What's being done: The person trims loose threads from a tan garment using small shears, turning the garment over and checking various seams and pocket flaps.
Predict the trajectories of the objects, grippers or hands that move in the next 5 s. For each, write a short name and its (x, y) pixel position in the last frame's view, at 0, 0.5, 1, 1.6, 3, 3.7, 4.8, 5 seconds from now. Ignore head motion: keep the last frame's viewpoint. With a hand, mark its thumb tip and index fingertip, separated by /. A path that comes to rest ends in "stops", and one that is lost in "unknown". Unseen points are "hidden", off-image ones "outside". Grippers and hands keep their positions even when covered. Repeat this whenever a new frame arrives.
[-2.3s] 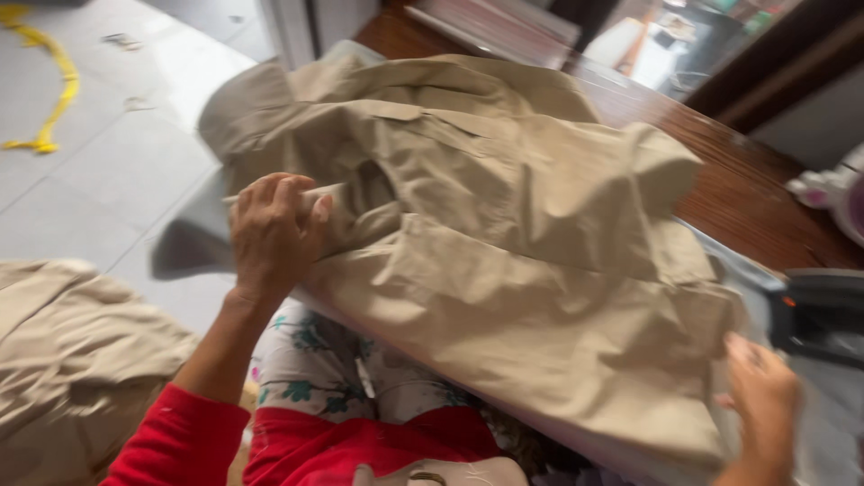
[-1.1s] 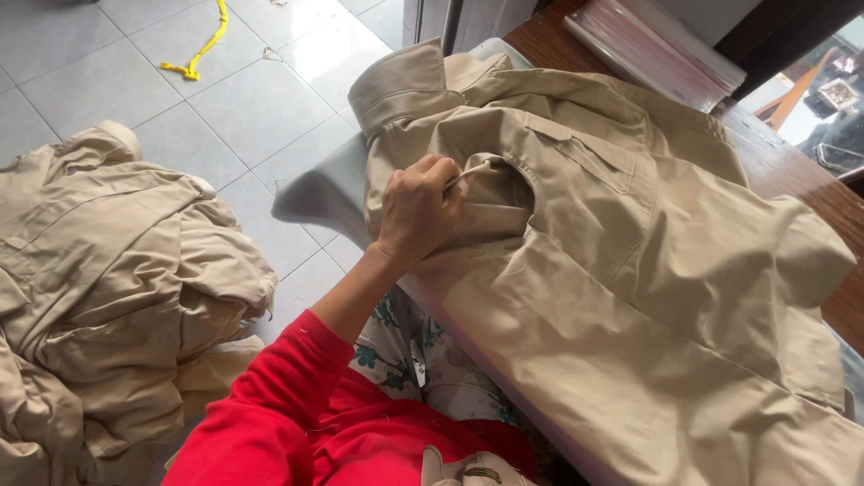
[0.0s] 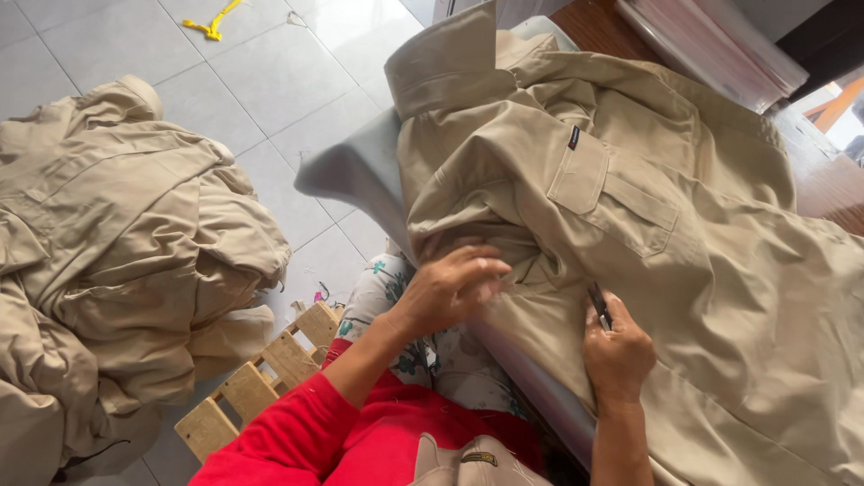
small black thread snips: (599, 305) (605, 305) (596, 306) (611, 311) (543, 313) (552, 314) (670, 340) (708, 355)
left hand: (491, 294)/(507, 275) (490, 283)/(487, 282) (513, 296)/(511, 302) (520, 304)/(511, 305) (521, 297)/(517, 300) (416, 261)/(420, 262) (439, 271)/(445, 293) (555, 310)/(579, 306)
right hand: (596, 315)/(602, 297) (595, 306)/(599, 303) (588, 309)/(596, 304) (588, 310)/(608, 284) (544, 327)/(549, 301) (553, 330)/(558, 304) (671, 353)/(669, 328) (711, 368)/(703, 346)

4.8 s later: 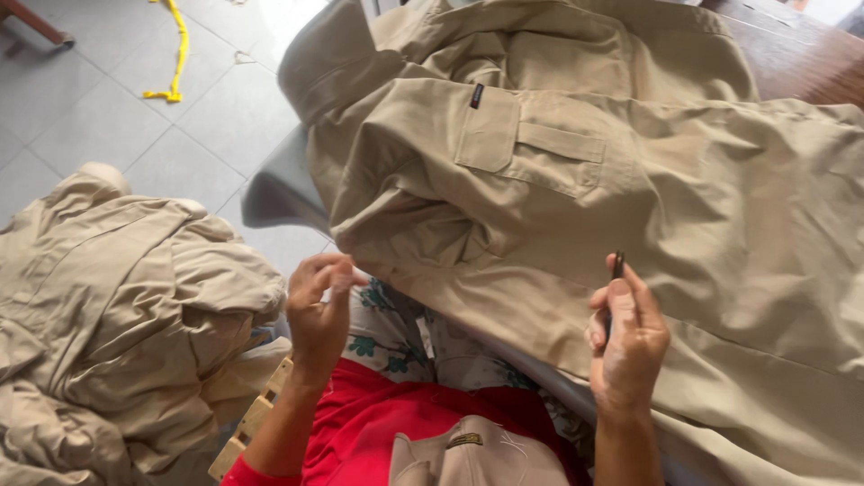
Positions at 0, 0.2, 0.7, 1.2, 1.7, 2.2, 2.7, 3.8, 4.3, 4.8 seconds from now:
tan collared shirt: (601, 203) (601, 203) (594, 212) (597, 209) (588, 212) (568, 214) (519, 196) (539, 197) (531, 201) (530, 204)
small black thread snips: (616, 279) (660, 284) (634, 290) (557, 274) (710, 349) outside (838, 478) outside (790, 424) (777, 431)
left hand: (352, 274)/(371, 293) (487, 280)/(508, 270) (553, 261)/(547, 264) (553, 255)/(548, 257) (496, 360)/(470, 373) (338, 236)/(317, 217) (451, 271)/(460, 235) (520, 293)/(524, 275) (668, 439)/(674, 354) (673, 432)/(696, 374)
right hand: (617, 293)/(614, 267) (663, 297)/(655, 276) (628, 308)/(635, 283) (561, 297)/(560, 278) (689, 352)/(703, 321) (858, 477)/outside (799, 469)/(801, 463) outside (755, 422)/(758, 406) (739, 429)/(742, 415)

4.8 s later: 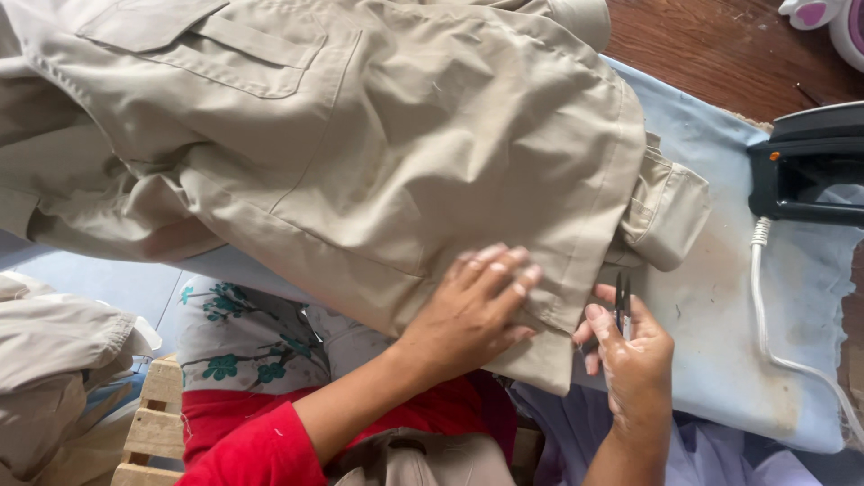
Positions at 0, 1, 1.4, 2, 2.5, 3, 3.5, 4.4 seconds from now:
small black thread snips: (622, 305) (589, 335) (566, 336) (566, 339) (574, 335) (566, 334) (545, 327) (530, 317)
left hand: (536, 342)/(539, 280) (552, 320)/(533, 316) (549, 322)/(535, 317) (548, 319)/(534, 316) (529, 323)/(533, 322) (532, 309)/(519, 323) (528, 303)/(520, 306) (396, 265)/(402, 268)
right hand: (593, 315)/(595, 301) (586, 352)/(587, 316) (585, 360)/(567, 325) (580, 359)/(564, 329) (584, 355)/(575, 326) (576, 357)/(569, 325) (569, 350)/(550, 318) (542, 331)/(530, 304)

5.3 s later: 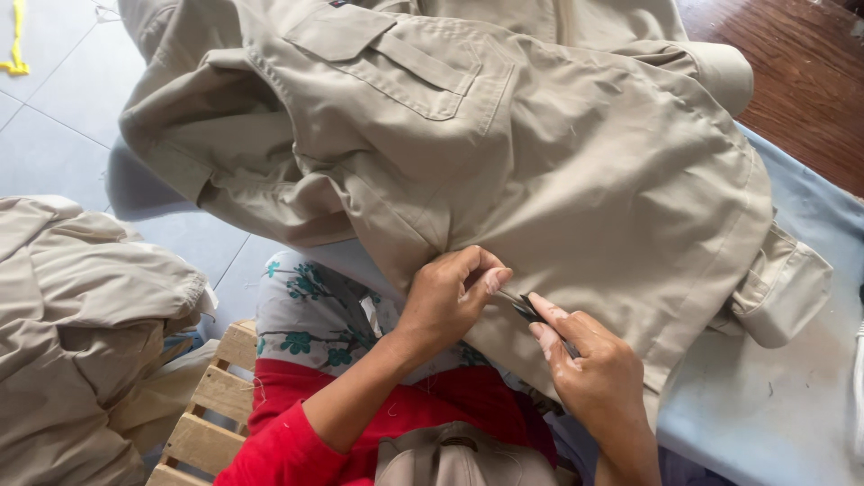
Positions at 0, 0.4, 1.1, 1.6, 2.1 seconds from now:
left hand: (506, 282)/(501, 285) (520, 299)/(515, 294) (509, 284)/(505, 289) (486, 288)/(485, 289) (396, 328)/(386, 327)
right hand: (542, 336)/(536, 304) (544, 337)/(535, 305) (537, 332)/(528, 302) (542, 335)/(537, 303) (516, 317)/(522, 285)

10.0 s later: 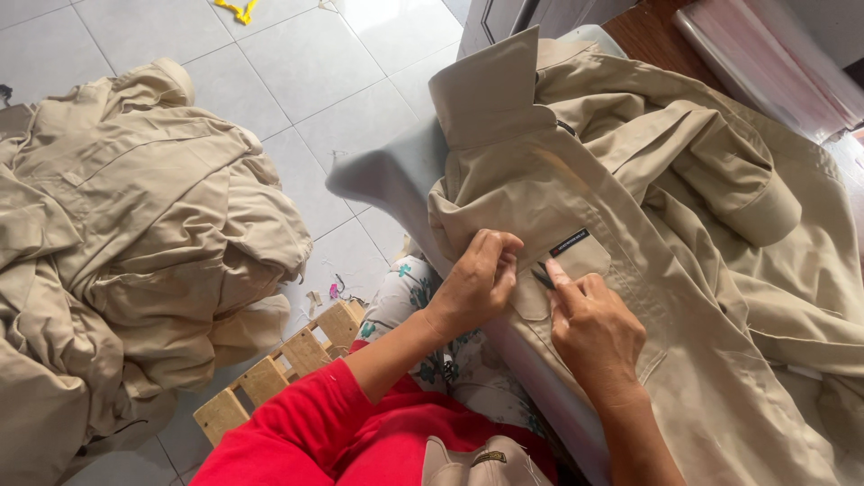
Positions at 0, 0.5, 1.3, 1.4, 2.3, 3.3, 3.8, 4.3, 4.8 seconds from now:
small black thread snips: (545, 279) (582, 269) (549, 282) (544, 281) (578, 296) (621, 291) (602, 313) (592, 293) (600, 298)
left hand: (511, 272)/(521, 253) (527, 287)/(530, 258) (530, 267)/(518, 269) (528, 266)/(518, 269) (507, 315)/(506, 308) (520, 321)/(513, 321) (546, 298)/(546, 292) (525, 248)/(517, 250) (540, 260)/(549, 252)
right hand: (555, 302)/(551, 272) (573, 282)/(586, 250) (556, 307)/(553, 278) (554, 304)/(550, 278) (568, 309)/(578, 278) (605, 293)/(597, 291) (587, 301)/(584, 299) (565, 302)/(573, 299) (576, 300)/(576, 299)

